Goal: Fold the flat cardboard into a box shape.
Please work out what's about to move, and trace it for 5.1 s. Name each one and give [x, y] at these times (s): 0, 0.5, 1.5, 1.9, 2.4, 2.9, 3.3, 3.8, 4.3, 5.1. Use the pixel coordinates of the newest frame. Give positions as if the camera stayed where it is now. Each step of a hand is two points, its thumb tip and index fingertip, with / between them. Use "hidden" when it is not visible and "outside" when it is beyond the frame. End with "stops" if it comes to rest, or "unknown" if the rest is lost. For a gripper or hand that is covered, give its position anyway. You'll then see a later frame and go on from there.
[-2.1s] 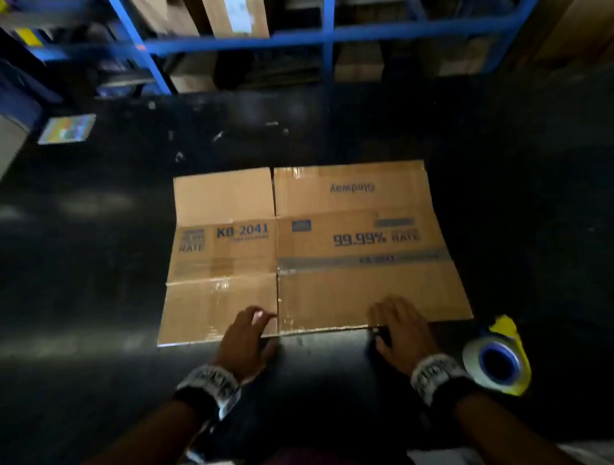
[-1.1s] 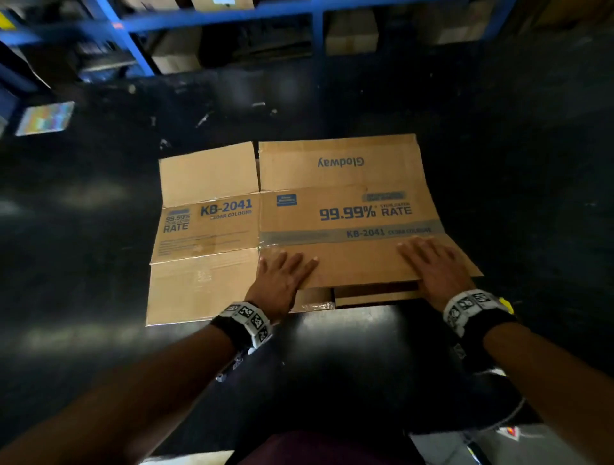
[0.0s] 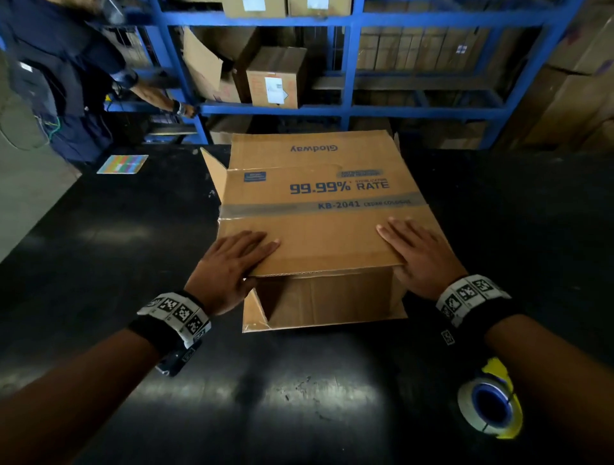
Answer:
brown cardboard box: [324, 222] [327, 221] [325, 217] [326, 215] [324, 212] [325, 160] [319, 214] [318, 223] [319, 241] [319, 233]
left hand: [261, 281]/[275, 238] [260, 268]/[271, 230] [255, 343]/[246, 313] [265, 321]/[253, 300] [261, 310]/[246, 297] [233, 170]/[222, 189] [223, 139]/[212, 169] [222, 216]/[216, 227] [235, 263]/[225, 257] [242, 223]/[240, 236]
right hand: [395, 269]/[382, 226] [403, 264]/[399, 229] [396, 322]/[401, 308] [377, 314]/[390, 299] [389, 310]/[399, 293] [422, 154]/[441, 186] [405, 140]/[431, 172] [415, 212]/[425, 226] [406, 252]/[418, 259] [387, 217]/[389, 226]

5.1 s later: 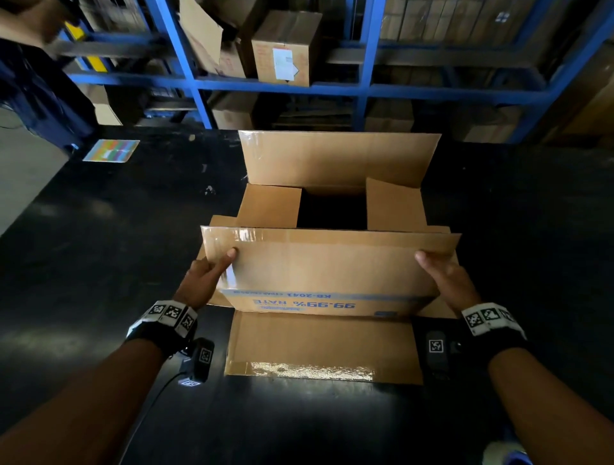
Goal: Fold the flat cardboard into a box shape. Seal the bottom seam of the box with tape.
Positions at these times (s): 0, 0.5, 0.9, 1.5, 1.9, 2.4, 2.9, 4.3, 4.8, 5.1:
brown cardboard box: [328, 261] [326, 272] [327, 292] [327, 300] [327, 295] [325, 299] [323, 300] [328, 309] [335, 328] [330, 338]
yellow and blue tape dispenser: [507, 454] [507, 454] [507, 454] [507, 454] [507, 454] [507, 454] [507, 454] [507, 454] [519, 462] [525, 405]
left hand: [234, 249]/[234, 257] [260, 260]/[227, 232] [256, 283]/[218, 257] [251, 284]/[206, 224] [265, 275]/[243, 239] [263, 284]/[237, 250] [264, 284]/[237, 250] [394, 310]/[388, 277] [399, 316]/[390, 281] [399, 331]/[391, 295]
right hand: [416, 252]/[415, 255] [393, 267]/[432, 234] [396, 289]/[427, 259] [412, 282]/[469, 230] [394, 278]/[420, 241] [383, 290]/[418, 255] [386, 287]/[418, 256] [499, 387]/[521, 362] outside [517, 413]/[537, 404]

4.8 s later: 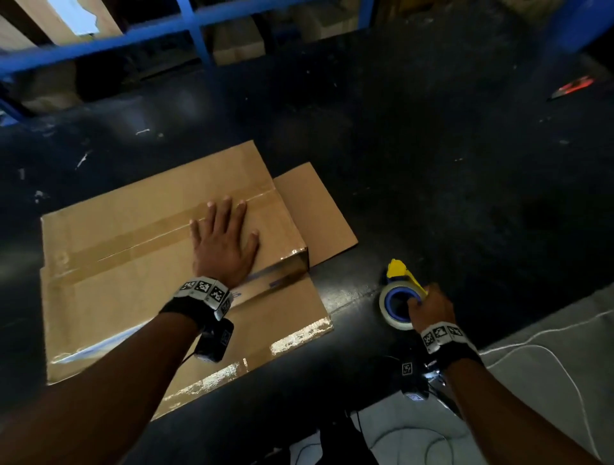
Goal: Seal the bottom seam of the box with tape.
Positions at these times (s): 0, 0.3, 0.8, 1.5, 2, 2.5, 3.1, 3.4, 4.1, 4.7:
brown cardboard box: [182, 268] [181, 280] [172, 279] [164, 287] [147, 293] [138, 281] stops
yellow and blue tape dispenser: [403, 297] [379, 253] [246, 183] [256, 187] [83, 242] [87, 253] [70, 260] [66, 261] [94, 260] [93, 260]
left hand: [255, 231]/[242, 204] [259, 244]/[245, 216] [259, 246]/[240, 217] [99, 297]/[78, 269] [100, 296]/[78, 270] [12, 284]/[6, 267] [21, 281]/[10, 267] [24, 282]/[13, 269] [24, 300]/[15, 297] [30, 300]/[24, 294]
right hand: [412, 302]/[422, 299] [375, 262]/[388, 248] [233, 200]/[257, 175] [246, 204]/[255, 178] [68, 266]/[61, 229] [63, 278]/[68, 239] [50, 279]/[25, 242] [40, 282]/[23, 249] [58, 284]/[55, 251] [52, 284]/[55, 250]

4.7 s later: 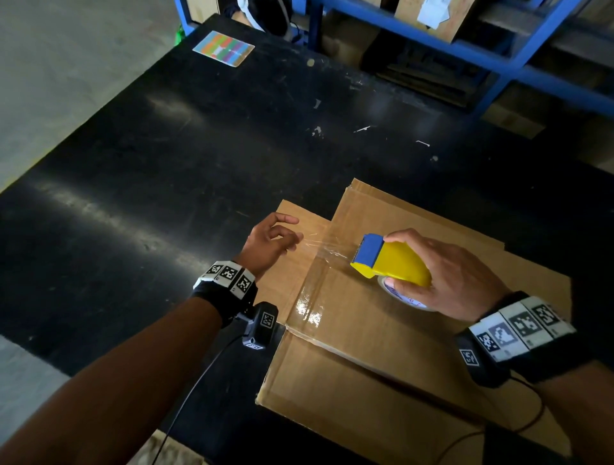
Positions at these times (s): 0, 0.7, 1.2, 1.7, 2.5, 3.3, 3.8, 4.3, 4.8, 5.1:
brown cardboard box: [420, 324] [420, 324] [423, 322] [429, 330] [427, 333] [406, 319] [401, 315] [400, 322] [394, 319] [394, 319]
yellow and blue tape dispenser: [391, 267] [392, 265] [401, 269] [541, 330] [605, 356] outside [607, 386] outside outside outside
left hand: [300, 235]/[296, 224] [302, 252]/[308, 237] [351, 286]/[356, 233] [351, 289]/[359, 235] [466, 354]/[469, 282] [478, 367]/[511, 304] [563, 410]/[576, 362] outside outside outside
right hand: [387, 283]/[390, 244] [388, 284]/[389, 244] [396, 290]/[397, 252] [544, 356]/[526, 302] [613, 385]/[586, 328] outside/[599, 348] [594, 389]/[587, 367] outside outside outside

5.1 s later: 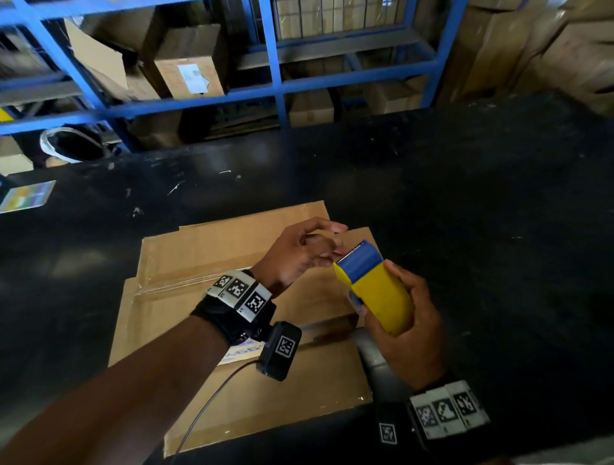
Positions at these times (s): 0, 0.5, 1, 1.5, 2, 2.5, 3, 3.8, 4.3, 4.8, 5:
brown cardboard box: [245, 309] [245, 309] [245, 309] [245, 309] [245, 309] [245, 309] [246, 296] [244, 307] [240, 306] [241, 299] [241, 300]
yellow and blue tape dispenser: [374, 287] [338, 271] [337, 242] [327, 230] [327, 231] [327, 236] [326, 236] [367, 363] [360, 354] [379, 393] [381, 397]
left hand: [334, 247]/[342, 232] [311, 240]/[318, 220] [306, 177]/[310, 161] [307, 192]/[315, 184] [312, 198]/[320, 188] [314, 196]/[322, 196] [310, 284]/[304, 236] [309, 320]/[304, 248] [339, 328]/[351, 280] [347, 322]/[355, 288] [349, 327]/[357, 289]
right hand: [359, 312]/[391, 267] [319, 295]/[354, 252] [314, 262]/[350, 222] [309, 237]/[337, 214] [309, 238]/[338, 216] [309, 243]/[338, 220] [308, 243]/[337, 220] [344, 377]/[384, 341] [346, 366]/[369, 339] [370, 390]/[382, 373] [375, 396]/[386, 374]

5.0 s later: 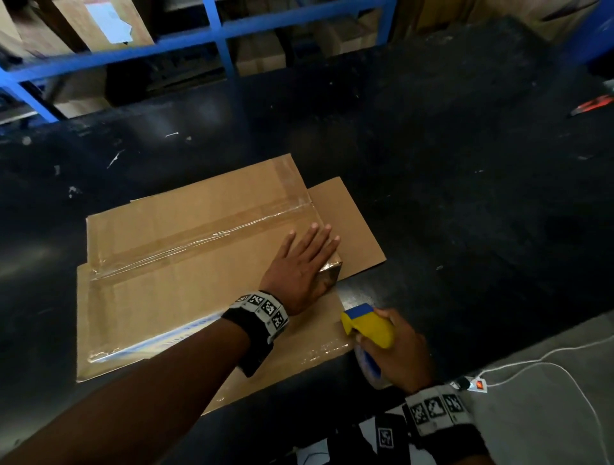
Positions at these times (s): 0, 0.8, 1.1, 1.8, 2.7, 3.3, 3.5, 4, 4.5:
brown cardboard box: [215, 270] [238, 270] [271, 262] [279, 260] stops
yellow and blue tape dispenser: [369, 337] [182, 295] [153, 306] [133, 323] [90, 277] [105, 254] [109, 257] [113, 261] [108, 264]
left hand: [332, 278]/[335, 239] [108, 342]/[98, 310] [163, 345]/[139, 310] [90, 291]/[108, 263] [85, 206]/[87, 185] [132, 209]/[134, 193] [135, 214]/[140, 198] [138, 222]/[139, 207] [126, 225]/[138, 219]
right hand: [364, 338]/[372, 316] [171, 310]/[190, 259] [140, 326]/[166, 268] [125, 355]/[141, 297] [67, 300]/[102, 250] [82, 270]/[118, 233] [86, 273]/[120, 237] [93, 275]/[123, 239] [84, 278]/[121, 243]

